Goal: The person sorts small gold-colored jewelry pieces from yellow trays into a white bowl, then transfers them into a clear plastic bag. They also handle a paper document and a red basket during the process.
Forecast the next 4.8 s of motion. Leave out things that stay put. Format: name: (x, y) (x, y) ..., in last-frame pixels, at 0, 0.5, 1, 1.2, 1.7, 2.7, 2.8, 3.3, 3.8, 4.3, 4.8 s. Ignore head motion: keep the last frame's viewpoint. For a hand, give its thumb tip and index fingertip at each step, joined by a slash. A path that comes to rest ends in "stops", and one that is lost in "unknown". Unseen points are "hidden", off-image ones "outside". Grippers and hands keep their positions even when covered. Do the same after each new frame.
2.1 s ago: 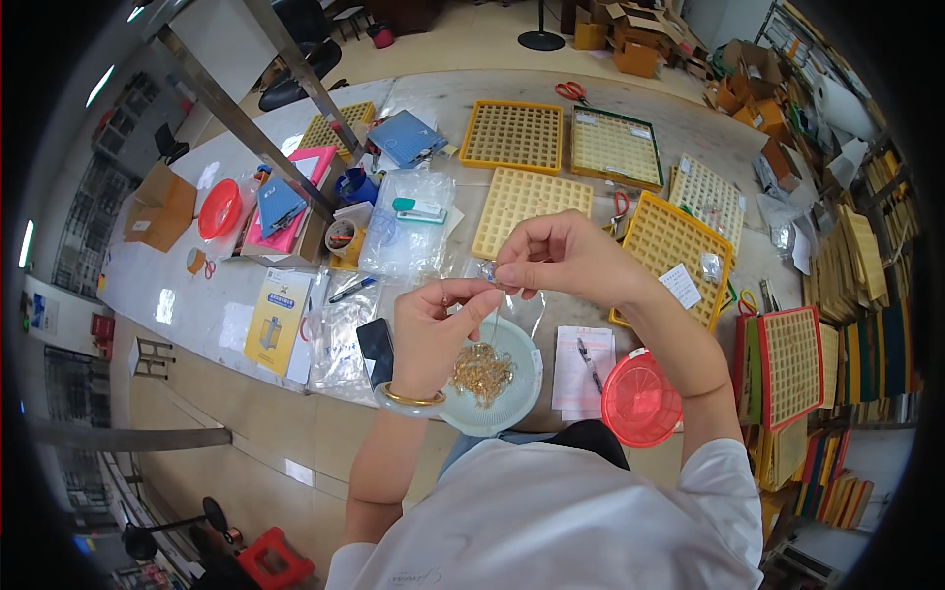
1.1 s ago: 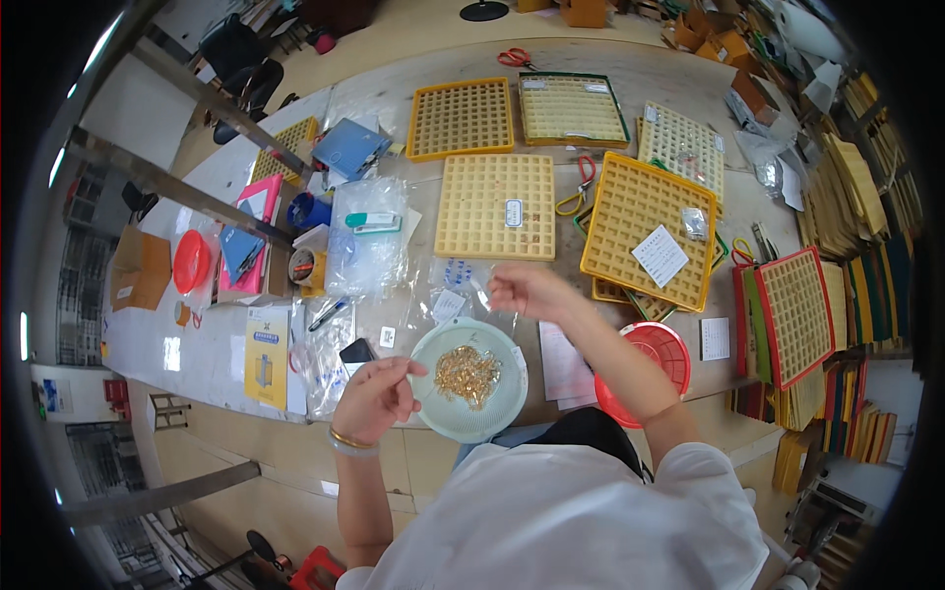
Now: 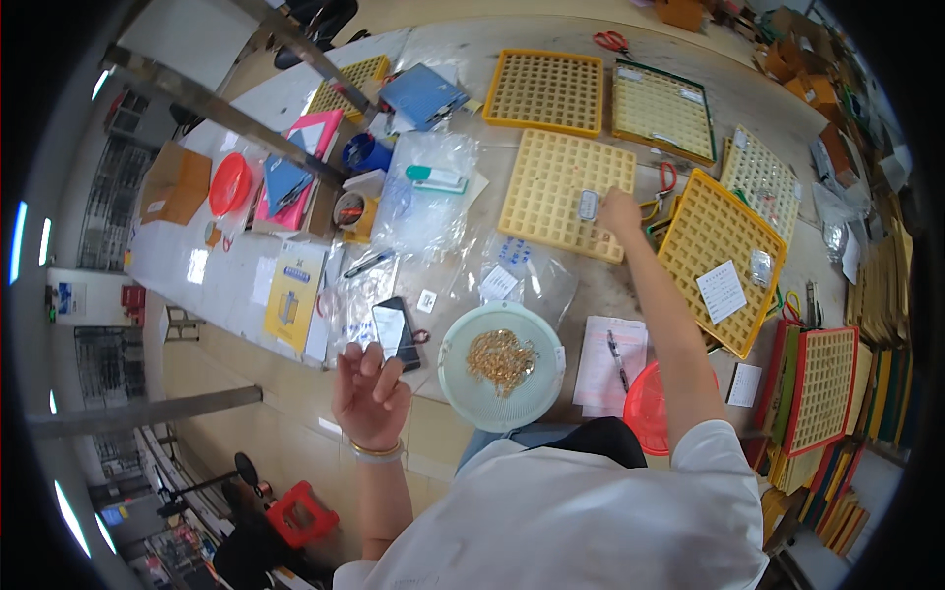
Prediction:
bunch of thin gold chains: (372, 376) (353, 384) (469, 356) (468, 353) (460, 352) (399, 371) (404, 355) (369, 336) (369, 355) (363, 392) (414, 389)
thin gold chain with ring: hidden hidden hidden hidden hidden hidden hidden hidden hidden (600, 234) (622, 186)
left hand: (336, 359)/(348, 340) (321, 377)/(331, 353) (460, 370)/(465, 349) (463, 360)/(463, 341) (468, 359)/(469, 354) (337, 344)/(361, 295) (360, 335)/(386, 273) (334, 320)/(366, 266) (341, 338)/(357, 284) (333, 372)/(345, 319) (398, 377)/(422, 337)
right hand: (606, 205)/(608, 202) (613, 212)/(608, 203) (484, 355)/(477, 340) (480, 356)/(477, 346) (500, 342)/(499, 334) (523, 292)/(519, 299) (519, 300)/(515, 307) (608, 215)/(611, 213) (595, 236)/(597, 233) (599, 235)/(602, 232) (631, 191)/(636, 190)

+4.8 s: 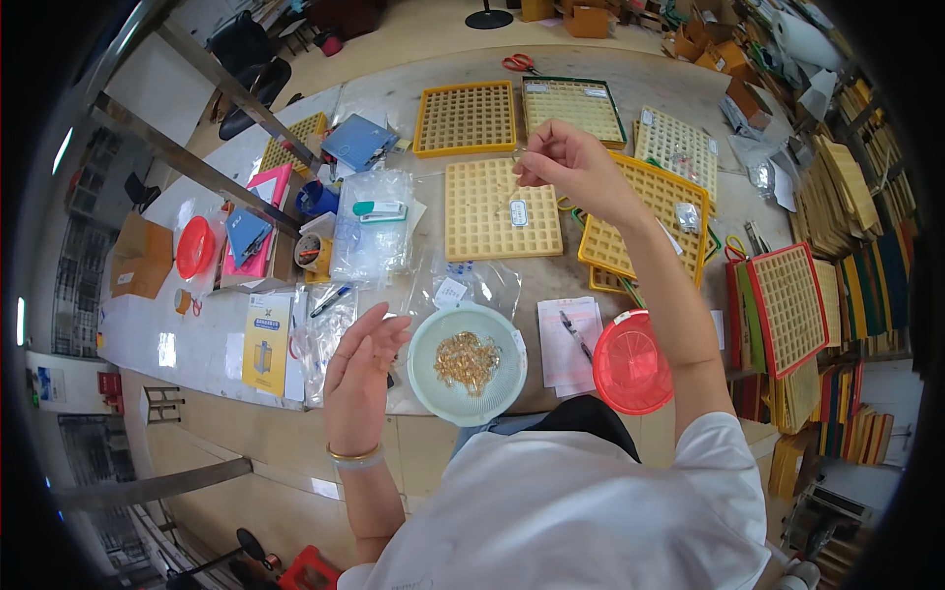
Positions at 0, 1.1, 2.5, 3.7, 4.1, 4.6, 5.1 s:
bunch of thin gold chains: (380, 351) (406, 314) (383, 517) (310, 588) (287, 583) (261, 571) outside
thin gold chain with ring: (520, 156) (432, 297) (439, 408) (284, 523) (248, 512) (241, 507) (241, 545)
left hand: (364, 340)/(380, 305) (410, 308)/(417, 300) (366, 510)/(365, 500) outside/(292, 589) (268, 575)/(263, 570) (253, 574)/(242, 560) outside
right hand: (527, 158)/(532, 158) (436, 291)/(441, 285) (443, 399)/(442, 400) (284, 520)/(290, 521) (241, 503)/(247, 507) (236, 500)/(239, 500) (235, 539)/(239, 541)

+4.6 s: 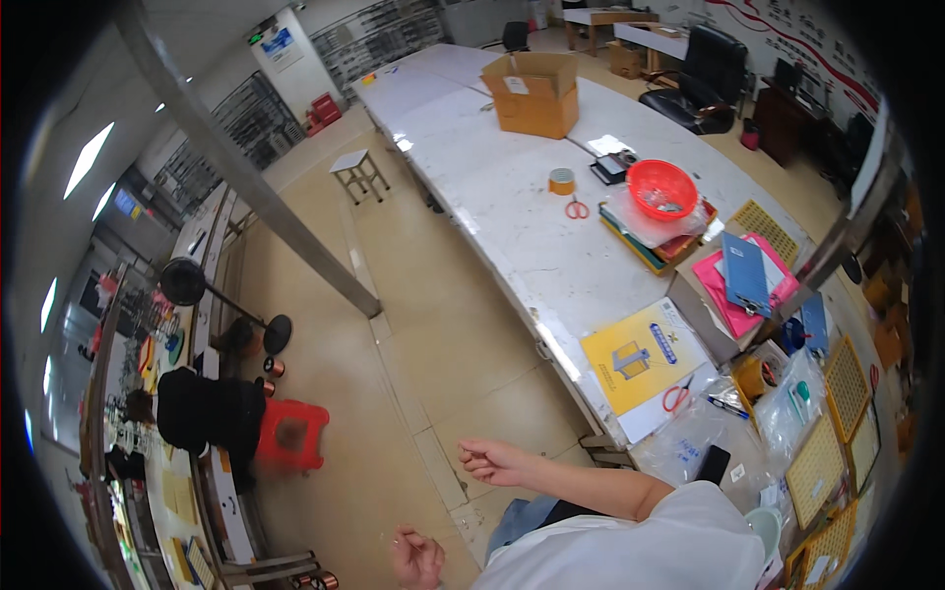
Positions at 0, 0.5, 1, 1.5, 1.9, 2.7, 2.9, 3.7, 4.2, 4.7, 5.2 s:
bunch of thin gold chains: (418, 552) (327, 524) (284, 523) (245, 516) (234, 511) (197, 523) (176, 522) (165, 515) (170, 525) (171, 540) (165, 539)
thin gold chain with ring: (461, 454) (370, 452) (316, 469) (276, 463) (250, 469) (211, 484) (203, 492) (198, 506) (200, 509) (195, 457) hidden
left hand: (391, 539)/(392, 509) (310, 513)/(300, 491) (273, 517)/(273, 503) (237, 520)/(236, 511) (228, 520)/(223, 508) (194, 522)/(193, 513) (175, 523)/(173, 515) (164, 517)/(164, 512) (169, 531)/(169, 528) (169, 543)/(170, 539) (162, 544)/(163, 540)
right hand: (463, 441)/(469, 447) (371, 440)/(373, 447) (312, 455)/(313, 460) (270, 456)/(271, 458) (248, 467)/(251, 468) (209, 481)/(210, 482) (201, 488)/(202, 489) (196, 502)/(198, 505) (195, 499)/(198, 501) (195, 460)/(197, 458) (196, 459)/(197, 457)

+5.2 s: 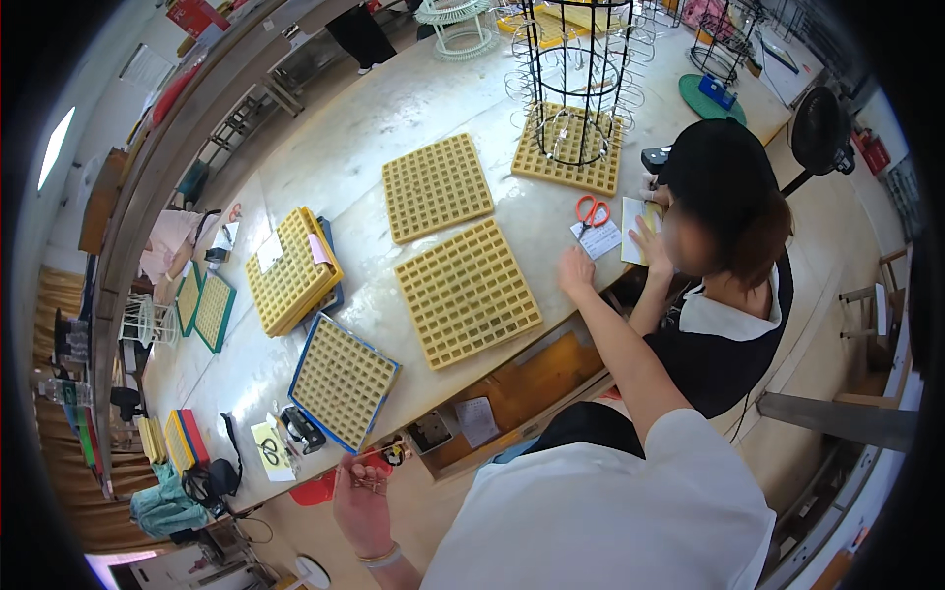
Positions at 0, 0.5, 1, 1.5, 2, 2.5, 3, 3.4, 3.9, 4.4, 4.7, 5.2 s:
bunch of thin gold chains: (365, 476) (352, 469) (362, 446) (348, 454) (349, 447) (354, 443) (363, 448) (368, 448) (369, 440) (377, 443) (375, 420) (369, 440)
left hand: (340, 471)/(348, 455) (312, 461)/(344, 428) (315, 439)/(353, 405) (283, 453)/(330, 402) (279, 430)/(342, 388) (328, 447)/(344, 395) (346, 447)/(349, 437) (354, 429)/(356, 422) (358, 424)/(360, 416) (367, 422)/(374, 413) (370, 424)/(367, 415) (361, 424)/(370, 420)
right hand: (568, 261)/(571, 257) (475, 323)/(470, 322) (416, 412)/(407, 407) (390, 419)/(378, 413) (374, 433)/(363, 432) (370, 432)/(361, 428) (371, 436)/(361, 429) (374, 438)/(364, 428) (380, 440)/(370, 426) (384, 430)/(374, 421) (384, 420)/(386, 408) (395, 430)/(370, 425)

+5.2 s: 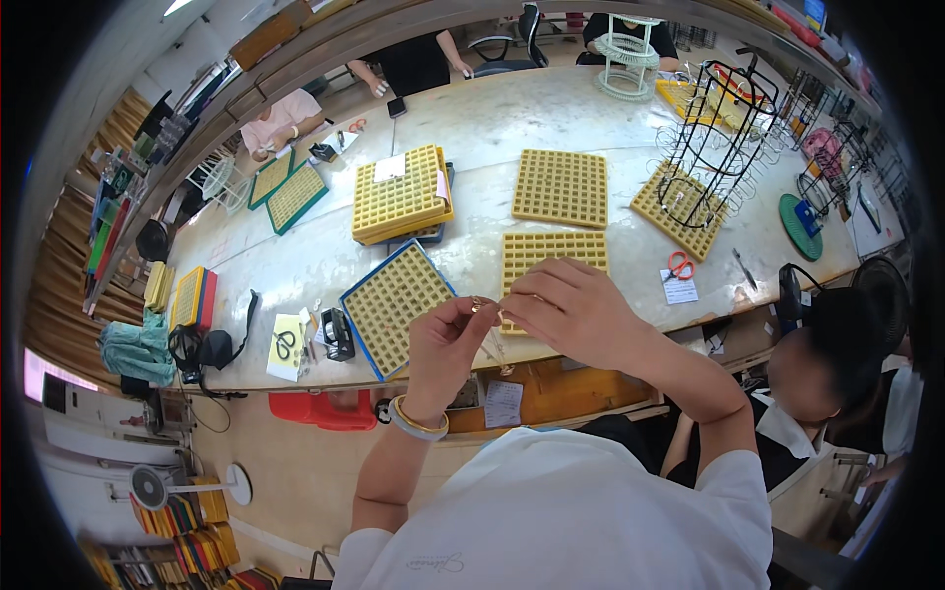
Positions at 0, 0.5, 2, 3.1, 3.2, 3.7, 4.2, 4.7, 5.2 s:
bunch of thin gold chains: (493, 324) (500, 327) (526, 320) (510, 349) (514, 351) (515, 328) (521, 350) (516, 336) (536, 334)
left hand: (489, 310)/(495, 312) (500, 305)/(506, 309) (518, 330)/(520, 319) (509, 334)/(516, 322) (509, 334)/(516, 322) (503, 326)/(507, 318) (513, 331)/(516, 322) (516, 314)/(520, 305) (521, 322)/(525, 313)
right hand: (531, 321)/(517, 303) (534, 313)/(536, 305) (542, 324)/(543, 315) (540, 340)/(535, 323) (535, 341)/(537, 325) (520, 327)/(526, 328) (533, 336)/(540, 324) (557, 306)/(556, 287) (544, 320)/(543, 333)

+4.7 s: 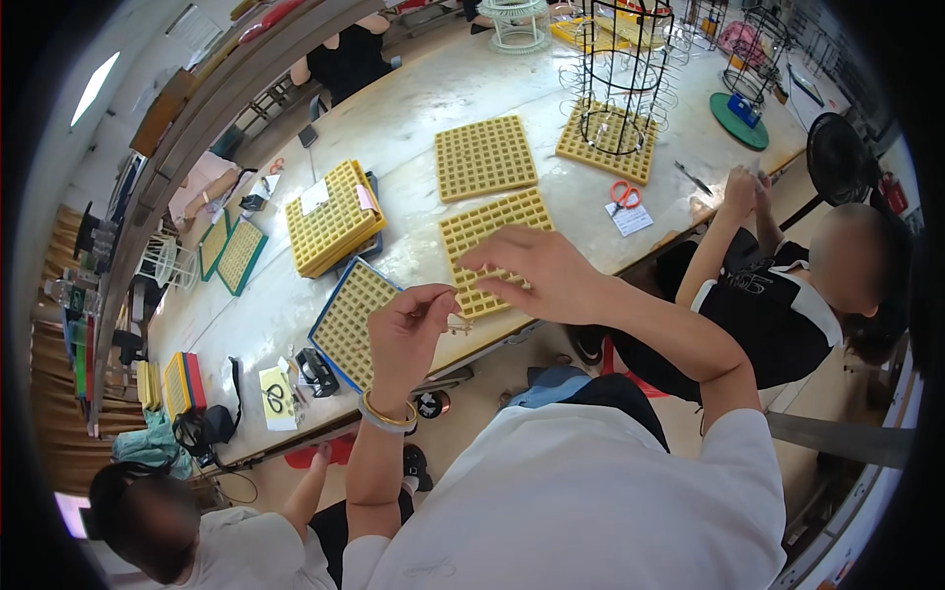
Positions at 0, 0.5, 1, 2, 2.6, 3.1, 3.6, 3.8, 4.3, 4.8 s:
bunch of thin gold chains: (458, 322) (478, 313) (465, 329) (429, 352) (440, 324) (467, 248) (455, 184) (425, 177) (415, 138) (447, 177)
left hand: (449, 300)/(451, 290) (460, 305)/(460, 296) (455, 316)/(458, 310) (426, 368)/(427, 338) (396, 357)/(403, 368) (387, 272)/(408, 256) (416, 233)/(425, 231) (418, 211)/(427, 211) (406, 195)/(418, 205) (385, 206)/(392, 211)
right hand: (483, 280)/(475, 261) (480, 296)/(486, 309) (473, 314)/(472, 308) (439, 353)/(444, 355) (477, 284)/(472, 292) (532, 205)/(525, 218) (480, 128)/(474, 138) (421, 111)/(421, 126) (409, 50)/(405, 67) (517, 132)/(510, 141)

